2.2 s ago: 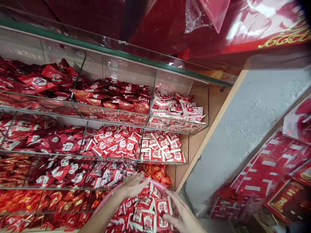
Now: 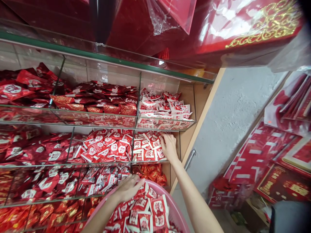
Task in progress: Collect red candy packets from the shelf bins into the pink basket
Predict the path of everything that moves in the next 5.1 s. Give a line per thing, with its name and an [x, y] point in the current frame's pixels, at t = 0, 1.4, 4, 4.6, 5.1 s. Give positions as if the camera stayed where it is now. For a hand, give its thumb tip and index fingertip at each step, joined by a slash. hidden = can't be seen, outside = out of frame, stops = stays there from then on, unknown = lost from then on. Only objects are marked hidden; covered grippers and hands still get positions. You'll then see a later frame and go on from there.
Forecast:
pink plastic basket: [139, 212] [141, 230] [139, 216] [139, 225] [138, 227]
red and white candy packet: hidden hidden hidden [160, 169] outside
right hand: [162, 138]/[159, 134] [163, 187]/[162, 182] unknown

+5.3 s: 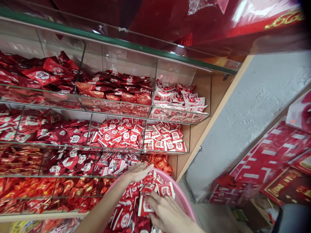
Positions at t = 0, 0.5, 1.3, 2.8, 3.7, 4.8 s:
pink plastic basket: [146, 205] [147, 200] [147, 195] [146, 190] [147, 201] [146, 199]
right hand: [153, 214]/[148, 207] [151, 210]/[147, 204] [164, 150]/[161, 146] [169, 127]/[169, 126] [172, 179]/[171, 183] [161, 189]/[157, 189]

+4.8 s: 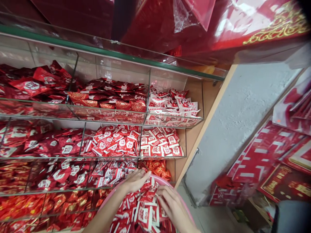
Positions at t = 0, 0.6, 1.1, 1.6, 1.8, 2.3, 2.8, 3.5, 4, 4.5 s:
pink plastic basket: [145, 210] [147, 208] [145, 206] [147, 211] [147, 217] [146, 228] [146, 224] [146, 227] outside outside
red and white candy packet: [143, 214] [143, 215] [142, 215] [144, 213] [144, 214] [144, 214] [143, 214] [144, 213] [142, 221] [137, 231]
left hand: [149, 173]/[147, 172] [149, 173]/[146, 171] [149, 173]/[145, 170] [148, 173]/[146, 170] [149, 173]/[146, 169] [150, 173]/[147, 170] [149, 173]/[147, 170] [150, 173]/[147, 169] [149, 176]/[147, 175] [139, 180]/[142, 179]
right hand: [160, 198]/[156, 198] [176, 143]/[174, 141] unknown

